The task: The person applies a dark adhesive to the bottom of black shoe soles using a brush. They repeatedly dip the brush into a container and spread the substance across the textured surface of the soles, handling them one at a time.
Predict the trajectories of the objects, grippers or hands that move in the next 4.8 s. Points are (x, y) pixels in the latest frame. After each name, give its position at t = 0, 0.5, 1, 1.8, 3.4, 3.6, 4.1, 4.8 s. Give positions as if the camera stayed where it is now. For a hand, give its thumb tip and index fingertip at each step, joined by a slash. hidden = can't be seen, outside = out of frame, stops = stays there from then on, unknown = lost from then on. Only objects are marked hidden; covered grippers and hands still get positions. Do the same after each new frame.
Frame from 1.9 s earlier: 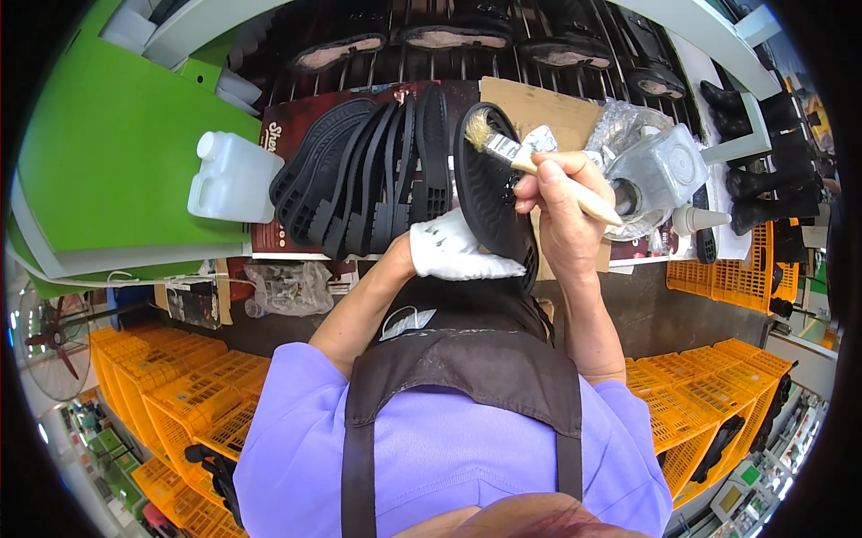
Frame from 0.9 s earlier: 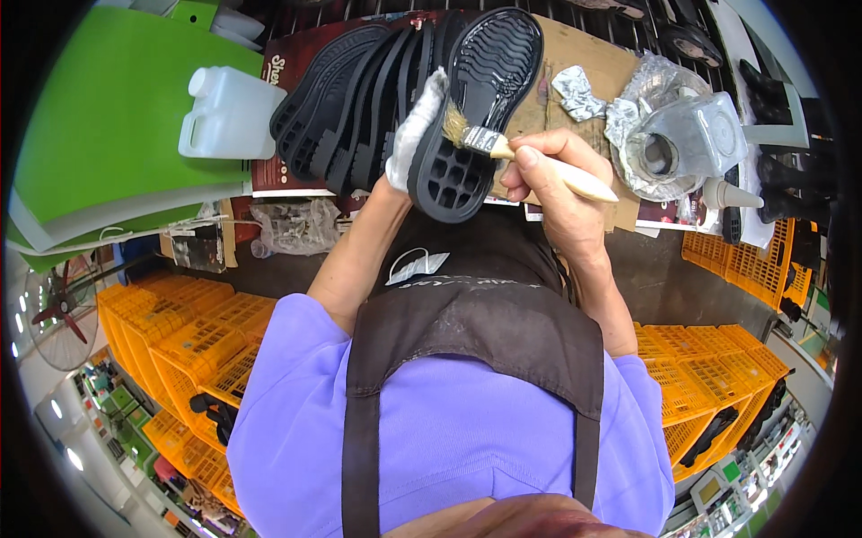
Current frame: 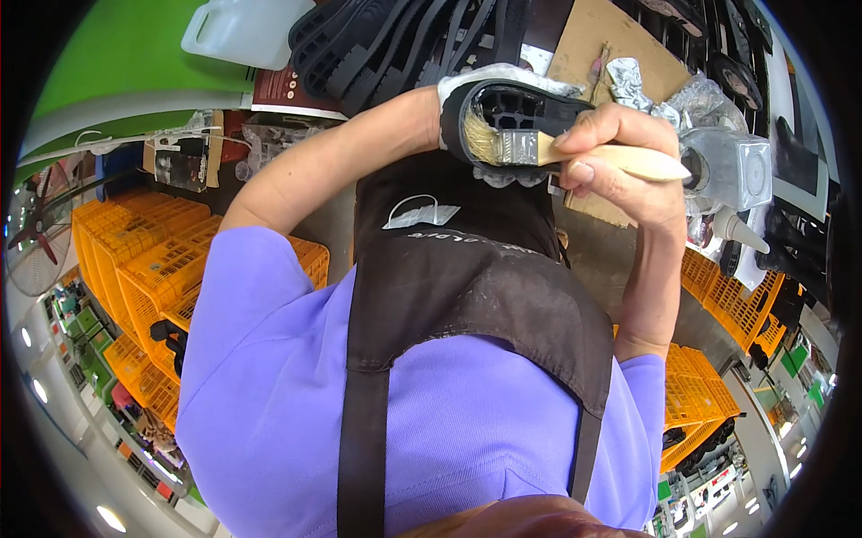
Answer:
wooden-handled glue brush: (572, 152) (597, 166) (602, 150) (628, 156) (631, 88) (677, 124) (721, 176) (684, 182)
black rubber shoe sole: (532, 124) (517, 139) (520, 127) (519, 108) (525, 87) (531, 97) hidden hidden
left hand: (547, 101)/(569, 127) (538, 94)/(546, 132) (501, 55)/(541, 108) (500, 87)/(523, 98) (483, 55)/(536, 88) (494, 61)/(549, 95) unknown
right hand: (573, 168)/(562, 147) (601, 185)/(594, 171) (608, 185)/(602, 161) (636, 126)/(617, 143) (625, 94)/(614, 90) (684, 130)/(673, 120) (734, 186)/(722, 168) (697, 189)/(687, 175)

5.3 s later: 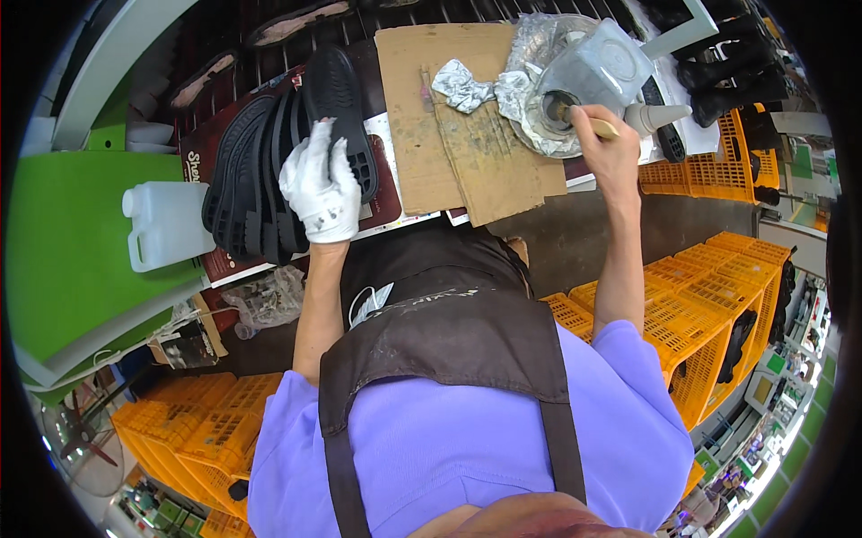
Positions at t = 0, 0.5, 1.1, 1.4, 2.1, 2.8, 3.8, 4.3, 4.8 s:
wooden-handled glue brush: (583, 120) (598, 138) (595, 141) (611, 139) (507, 131) (514, 109) (426, 208) (414, 216) (453, 201)
black rubber shoe sole: (339, 121) (307, 120) (396, 128) (409, 128) (444, 160) (435, 164) (361, 179) (373, 237) (383, 229)
left hand: (336, 146)/(328, 123) (320, 156)/(321, 113) (346, 139)/(411, 125) (364, 138)/(428, 131) (386, 164)/(441, 155) (376, 157)/(435, 154) (320, 115)/(394, 123) (378, 140)/(406, 158) (387, 152)/(413, 156)
right hand: (576, 112)/(579, 114) (586, 120)/(581, 130) (589, 147)/(584, 139) (622, 134)/(610, 131) (517, 129)/(500, 120) (524, 106)/(510, 100) (428, 204)/(417, 204) (415, 221)/(407, 216) (470, 212)/(455, 205)

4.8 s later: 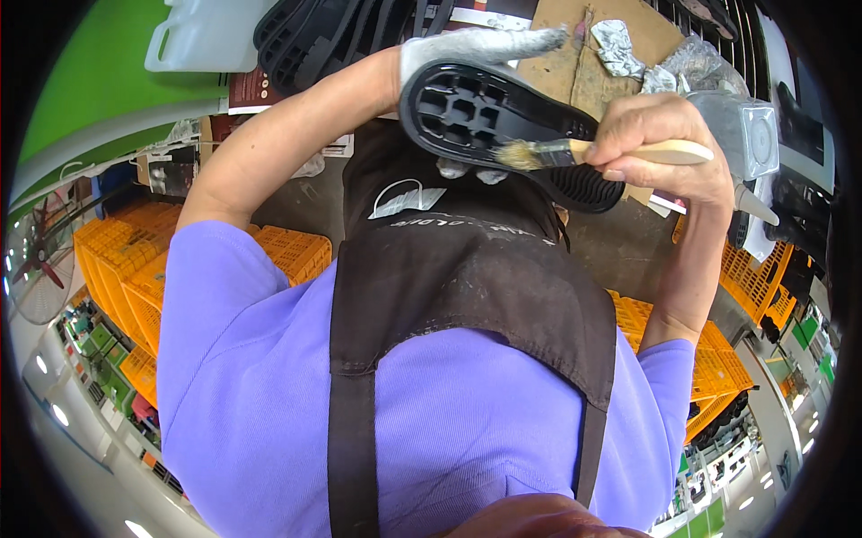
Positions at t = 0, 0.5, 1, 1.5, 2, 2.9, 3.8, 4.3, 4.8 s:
wooden-handled glue brush: (599, 153) (685, 112) (582, 73) (519, 77) (581, 31) (608, 65) (544, 86) (593, 54) (501, 161)
black rubber shoe sole: (512, 132) outside (484, 36) (504, 45) (520, 82) (467, 92) (463, 58) (461, 69) (439, 30)
left hand: (536, 56)/(553, 77) (566, 58)/outside (517, 25)/(543, 5) (558, 92)/(554, 81) (499, 169)/(538, 128) (413, 28)/(467, 39) (400, 37)/(459, 36) (402, 41)/(460, 44) (412, 24)/(452, 8)
right hand: (611, 177)/(598, 158) (722, 145)/(698, 113) (590, 62)/(568, 57) (514, 63)/(497, 60) (568, 19)/(551, 21) (603, 85)/(593, 60) (539, 122)/(529, 93) (570, 60)/(564, 41) (480, 166)/(473, 144)

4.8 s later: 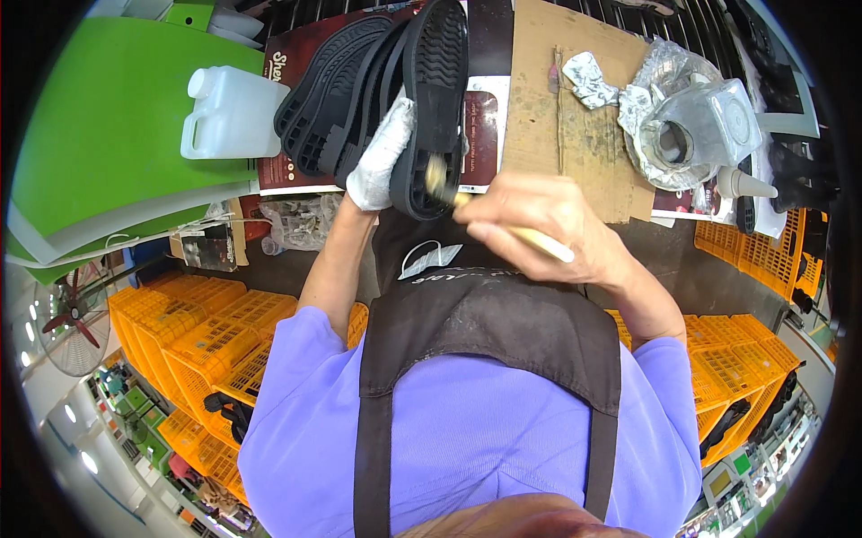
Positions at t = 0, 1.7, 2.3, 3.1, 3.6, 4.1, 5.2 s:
wooden-handled glue brush: (496, 218) (644, 137) (646, 160) (709, 172) (685, 157) (702, 183) (667, 145)
black rubber shoe sole: (404, 79) (404, 79) (407, 62) (400, 89) (423, 100) (464, 99) (597, 148)
right hand: (480, 225)/(472, 209) (654, 154)/(642, 138) (651, 162)/(639, 147) (715, 171)/(708, 156) (680, 145)/(680, 147) (703, 168)/(694, 171) (684, 158)/(672, 139)

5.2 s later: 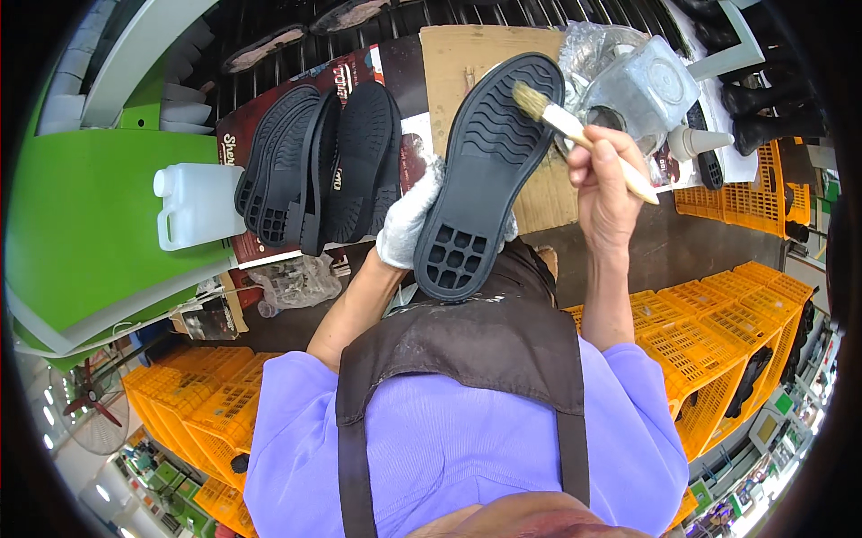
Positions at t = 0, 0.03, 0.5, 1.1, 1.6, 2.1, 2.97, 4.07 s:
wooden-handled glue brush: (582, 137) (580, 135) (534, 178) (483, 218) (468, 228) (458, 234) (562, 164) (390, 216)
black rubber shoe sole: (485, 175) (487, 177) (478, 181) (437, 158) (440, 182) (460, 227) (421, 158) (404, 164)
left hand: (428, 163)/(487, 163) (429, 165)/(490, 165) (424, 163)/(476, 160) (386, 131)/(447, 129) (403, 118)/(461, 125) (461, 161)/(491, 186) (400, 148)/(436, 139) (452, 202)/(445, 167)
right hand: (602, 145)/(587, 129) (598, 144)/(583, 129) (534, 176)/(521, 168) (483, 220)/(471, 214) (470, 225)/(462, 224) (456, 238)/(450, 233) (577, 174)/(557, 158) (390, 217)/(379, 206)

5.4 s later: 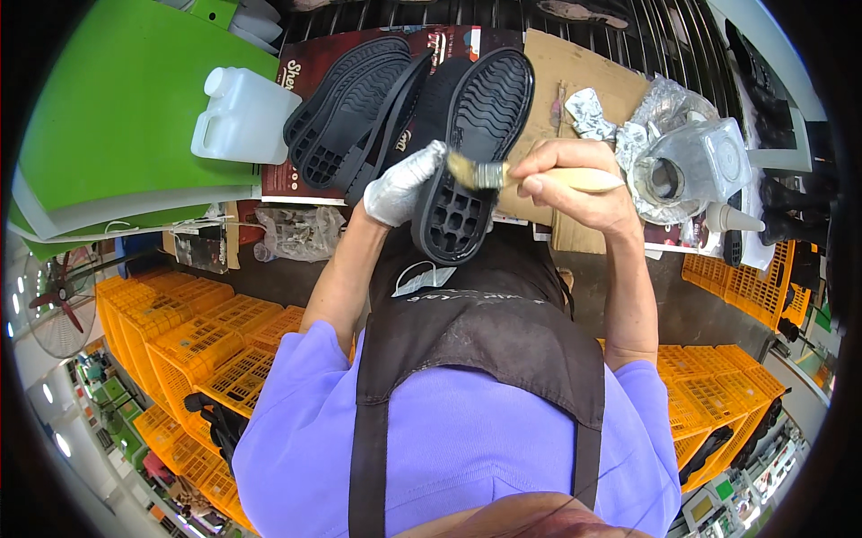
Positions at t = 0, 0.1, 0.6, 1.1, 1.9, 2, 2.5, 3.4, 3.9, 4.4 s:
wooden-handled glue brush: (531, 176) (538, 182) (493, 227) (585, 140) (504, 209) (494, 250) (552, 148) (561, 106) (529, 150) (536, 173)
black rubber shoe sole: (473, 152) (470, 155) (475, 158) (471, 185) (465, 153) (460, 150) (468, 166) (467, 149) (447, 132) (407, 107)
left hand: (437, 143)/(481, 154) (428, 132)/(483, 153) (419, 119)/(484, 146) (431, 142)/(479, 160) (423, 134)/(473, 145) (420, 129)/(470, 139) (427, 141)/(476, 151) (423, 129)/(472, 130) (430, 121)/(456, 100) (430, 154)/(435, 80)
right hand: (533, 186)/(522, 177) (543, 191)/(531, 180) (509, 250)/(484, 237) (580, 148)/(573, 133) (507, 233)/(498, 210) (498, 269)/(485, 251) (544, 159)/(537, 142) (551, 119)/(538, 106) (516, 149)/(513, 141) (527, 173)/(521, 167)

